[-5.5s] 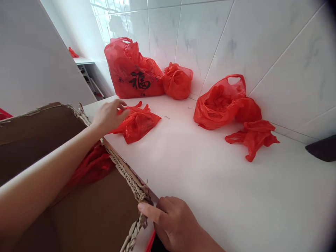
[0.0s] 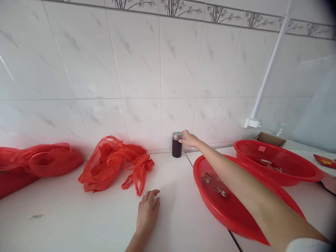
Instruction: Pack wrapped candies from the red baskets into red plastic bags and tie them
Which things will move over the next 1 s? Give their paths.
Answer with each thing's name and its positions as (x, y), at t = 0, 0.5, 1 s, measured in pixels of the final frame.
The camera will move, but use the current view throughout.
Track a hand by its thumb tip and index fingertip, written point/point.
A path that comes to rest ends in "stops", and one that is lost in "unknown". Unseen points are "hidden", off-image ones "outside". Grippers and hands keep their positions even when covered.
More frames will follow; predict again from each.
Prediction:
dark thermos flask: (177, 147) (177, 148) (174, 162)
silver thermos lid: (177, 135) (176, 135) (172, 146)
left hand: (156, 197)/(158, 193) (155, 194)/(155, 193) (158, 194)/(152, 187)
right hand: (179, 141)/(182, 131) (172, 140)/(180, 128) (169, 154)/(171, 139)

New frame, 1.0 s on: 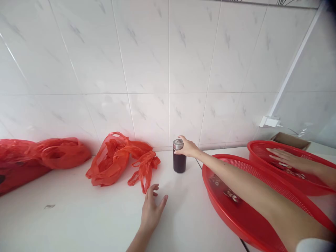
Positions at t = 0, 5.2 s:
dark thermos flask: (180, 160) outside
left hand: (164, 195)/(158, 186) outside

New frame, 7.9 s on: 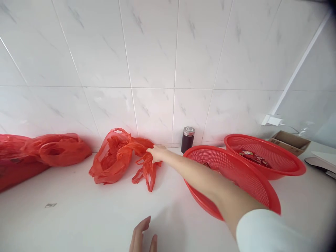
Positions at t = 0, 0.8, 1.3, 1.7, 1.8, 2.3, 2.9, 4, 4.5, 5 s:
thin red plastic bag: (148, 169) (127, 182) outside outside outside outside outside hidden outside outside
dark red wrapped candies: (216, 180) (216, 180) (216, 180) (216, 180) (216, 180) (216, 180) (216, 180) (196, 162) (199, 248) (202, 250)
right hand: (152, 160)/(150, 152) (153, 164)/(153, 167) (248, 188)/(226, 182) (215, 229)/(201, 227) (224, 225)/(211, 223) outside outside/(200, 239) (195, 172)/(190, 164) outside/(178, 244) outside/(211, 242)

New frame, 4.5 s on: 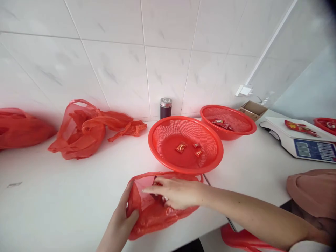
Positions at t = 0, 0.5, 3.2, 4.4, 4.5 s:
thin red plastic bag: (158, 204) (158, 206) (148, 209) (131, 227) (119, 247)
dark red wrapped candies: (160, 192) (163, 193) hidden (142, 213) (133, 234)
red and gold wrapped candies: (190, 149) (190, 149) (152, 202) outside outside
left hand: (136, 206)/(131, 183) (136, 211)/(131, 186) (129, 217)/(123, 217) (70, 230)/(86, 216) unknown
right hand: (168, 202)/(144, 193) (185, 194)/(170, 186) (166, 204)/(154, 194) (192, 182)/(195, 185) (190, 168)/(190, 170)

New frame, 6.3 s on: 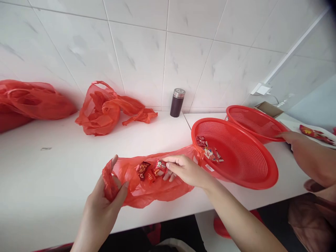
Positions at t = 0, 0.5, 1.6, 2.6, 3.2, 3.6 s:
thin red plastic bag: (152, 181) (150, 181) (148, 182) (145, 170) (141, 154) (145, 158)
red and gold wrapped candies: (156, 170) (159, 174) (159, 177) hidden hidden hidden
left hand: (128, 179)/(116, 161) (130, 182)/(119, 165) (110, 169)/(108, 170) (155, 121)/(155, 136) (120, 125)/(125, 133) (124, 119)/(136, 124)
right hand: (166, 165)/(156, 162) (169, 171)/(162, 169) (182, 145)/(179, 138) (147, 109)/(149, 90) (163, 157)/(159, 149) (174, 164)/(172, 153)

